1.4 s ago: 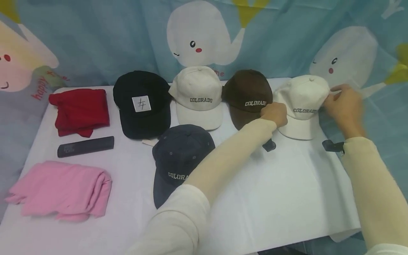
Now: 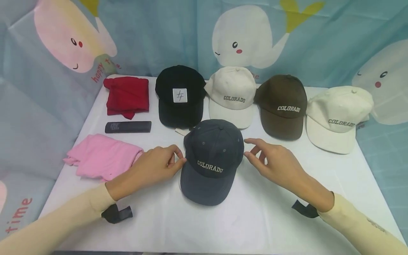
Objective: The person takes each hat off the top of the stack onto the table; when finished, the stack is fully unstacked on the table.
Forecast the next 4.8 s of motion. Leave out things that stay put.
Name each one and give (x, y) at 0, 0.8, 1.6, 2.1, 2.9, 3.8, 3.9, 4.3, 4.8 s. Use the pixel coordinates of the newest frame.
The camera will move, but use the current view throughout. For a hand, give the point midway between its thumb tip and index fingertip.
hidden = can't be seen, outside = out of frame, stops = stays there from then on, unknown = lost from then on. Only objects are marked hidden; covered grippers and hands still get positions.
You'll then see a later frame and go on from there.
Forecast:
navy Colorado cap: (212, 162) (212, 162) (211, 163) (211, 166) (210, 167) (212, 165) (213, 165) (218, 157) (253, 152)
left hand: (178, 161) (176, 177) (178, 180) (180, 180) (179, 182) (179, 179) (179, 178) (181, 171) (212, 165)
right hand: (243, 149) (238, 146) (236, 147) (234, 148) (234, 145) (236, 141) (238, 139) (248, 132) (289, 125)

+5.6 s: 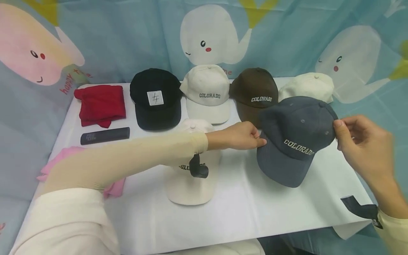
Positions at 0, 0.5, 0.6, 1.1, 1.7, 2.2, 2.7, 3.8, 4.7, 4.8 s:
navy Colorado cap: (296, 140) (296, 149) (297, 151) (299, 158) (299, 160) (284, 162) stops
left hand: (254, 144) (265, 150) (267, 152) (268, 160) (267, 163) (273, 164) (237, 169) (155, 187) (158, 171) (158, 172)
right hand: (334, 126) (332, 139) (332, 141) (334, 147) (334, 151) (326, 130) (261, 128) (208, 132) stops

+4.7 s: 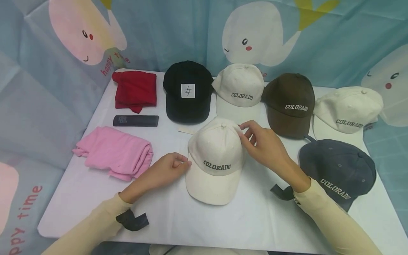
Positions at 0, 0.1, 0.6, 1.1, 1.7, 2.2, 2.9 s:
white Colorado cap: (215, 161) (215, 162) (216, 166) (227, 165) (256, 159) (262, 162) (257, 164)
left hand: (183, 164) (183, 164) (186, 171) (194, 167) (216, 155) (226, 155) (223, 159)
right hand: (237, 133) (237, 133) (240, 139) (255, 138) (295, 139) (298, 145) (289, 144)

